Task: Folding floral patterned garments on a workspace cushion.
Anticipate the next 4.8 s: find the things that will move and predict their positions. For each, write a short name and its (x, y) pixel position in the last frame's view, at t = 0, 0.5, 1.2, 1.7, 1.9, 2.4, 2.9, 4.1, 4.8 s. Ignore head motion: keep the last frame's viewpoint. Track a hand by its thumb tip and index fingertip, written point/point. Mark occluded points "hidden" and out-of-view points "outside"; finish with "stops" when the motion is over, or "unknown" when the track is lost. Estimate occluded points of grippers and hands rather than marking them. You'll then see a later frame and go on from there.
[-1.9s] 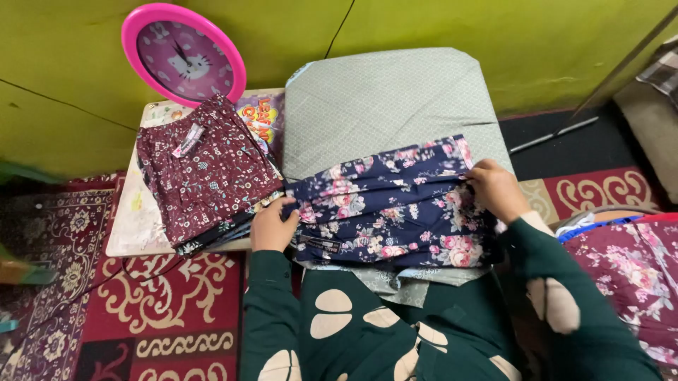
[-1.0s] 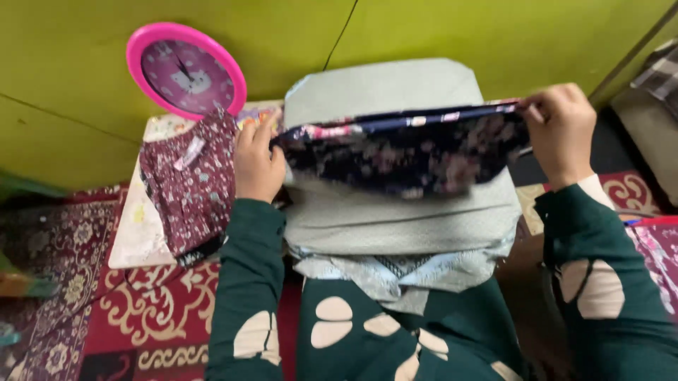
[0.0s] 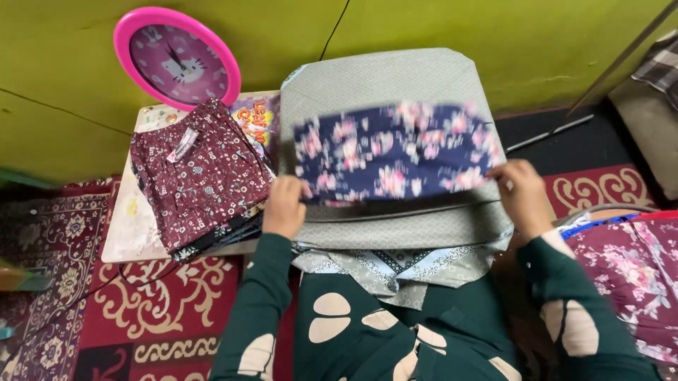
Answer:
navy floral garment: (394, 155) (396, 193) stops
left hand: (295, 201)/(304, 196) (311, 255)/(309, 241) (359, 214)/(333, 181) (356, 215)/(332, 179) (357, 212)/(332, 178) (358, 213)/(333, 179) (355, 207)/(331, 176) (353, 206)/(333, 181) (351, 206)/(332, 182)
right hand: (502, 186)/(492, 174) (499, 235)/(496, 228) (436, 182)/(453, 154) (356, 231)/(365, 190) (422, 209)/(440, 174) (385, 202)/(396, 166) (441, 253)/(440, 204) (413, 203)/(419, 173) (409, 168)/(427, 143)

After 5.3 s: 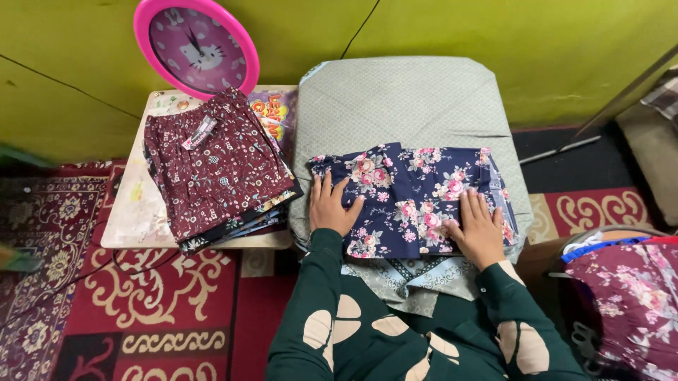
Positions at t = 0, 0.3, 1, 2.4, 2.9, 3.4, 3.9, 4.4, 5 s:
navy floral garment: (411, 201) (412, 200) (410, 201) (413, 200) (413, 198) (410, 202) (410, 216) (402, 212) (404, 212)
left hand: (362, 200)/(346, 180) (350, 192)/(340, 177) (337, 194)/(319, 172) (368, 212)/(349, 178) (335, 249)/(336, 231) (333, 221)/(337, 208) (331, 169)/(316, 149) (378, 221)/(360, 192) (377, 223)/(360, 194)
right hand: (444, 222)/(462, 193) (360, 250)/(371, 200) (416, 204)/(408, 211) (371, 270)/(375, 220) (421, 255)/(438, 209) (514, 246)/(502, 232) (486, 173)/(504, 150) (405, 234)/(422, 192) (383, 216)/(395, 175)

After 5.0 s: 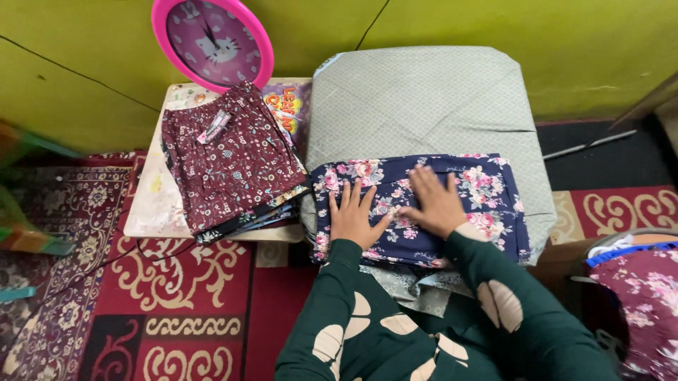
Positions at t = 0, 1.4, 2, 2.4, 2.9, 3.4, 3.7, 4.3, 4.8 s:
left hand: (390, 219)/(373, 188) (347, 193)/(351, 171) (376, 206)/(345, 171) (372, 210)/(358, 178) (373, 210)/(360, 181) (372, 209)/(360, 180) (359, 204)/(362, 173) (416, 203)/(402, 159) (395, 213)/(378, 179)
right hand: (396, 212)/(410, 170) (493, 246)/(487, 239) (378, 250)/(375, 251) (454, 198)/(471, 172) (419, 185)/(433, 156) (415, 230)/(428, 194) (466, 225)/(487, 199) (622, 218)/(569, 184) (388, 238)/(398, 191)

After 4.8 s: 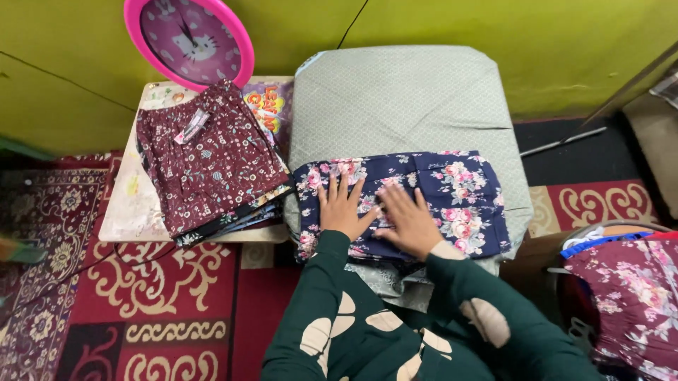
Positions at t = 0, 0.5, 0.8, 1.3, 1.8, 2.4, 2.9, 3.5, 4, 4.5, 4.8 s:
navy floral garment: (399, 206) (400, 208) (397, 206) (393, 203) (409, 147) (396, 188) stops
left hand: (378, 212)/(361, 179) (378, 213)/(362, 180) (375, 196)/(358, 183) (333, 169)/(332, 163) (314, 166)/(320, 160) (371, 218)/(354, 182) (374, 218)/(354, 183) (373, 220)/(356, 183) (371, 217)/(354, 182) (371, 219)/(354, 184) (368, 209)/(346, 174)
right hand: (372, 237)/(381, 190) (384, 218)/(398, 182) (408, 204)/(424, 174) (461, 179)/(453, 137) (534, 159)/(536, 142) (366, 224)/(371, 191) (427, 190)/(451, 163) (423, 164)/(439, 139) (450, 246)/(449, 212) (476, 227)/(474, 225) (435, 197)/(425, 197)

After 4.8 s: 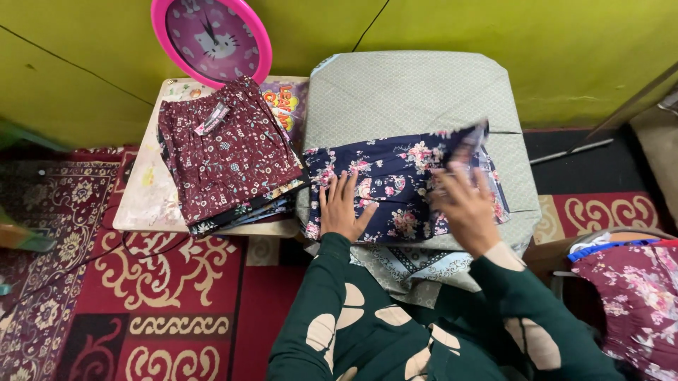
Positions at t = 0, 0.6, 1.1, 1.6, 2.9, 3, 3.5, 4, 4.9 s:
navy floral garment: (403, 186) (403, 188) (404, 188) (398, 188) (365, 192) stops
left hand: (377, 205)/(356, 171) (380, 219)/(365, 182) stops
right hand: (444, 196)/(434, 195) (391, 215)/(406, 180) (377, 168)/(395, 143) (467, 203)/(496, 185) (381, 210)/(389, 180) (382, 194)/(393, 168) (412, 148)/(410, 135) (422, 131)/(420, 126) (387, 217)/(397, 184)

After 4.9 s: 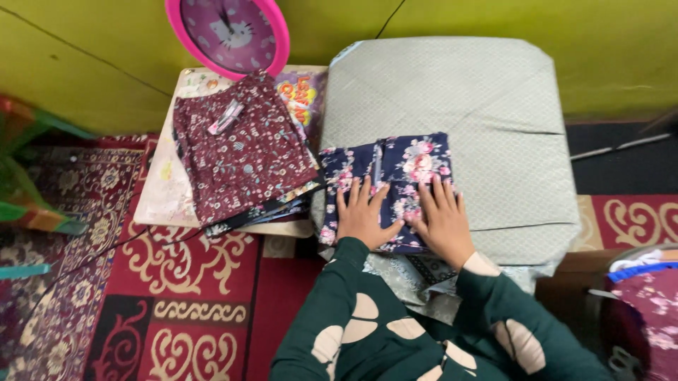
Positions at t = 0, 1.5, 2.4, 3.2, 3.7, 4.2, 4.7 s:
navy floral garment: (387, 190) (468, 113) (464, 128) (437, 184) stops
left hand: (400, 224)/(386, 186) (414, 47)/(426, 37) (397, 146)/(385, 158) (418, 211)/(411, 177) (422, 210)/(410, 175) stops
right hand: (409, 218)/(421, 184) (544, 135)/(551, 129) (539, 142)/(537, 138) (422, 208)/(434, 178) (436, 168)/(439, 153) (434, 178)/(428, 157) (437, 183)/(441, 160)

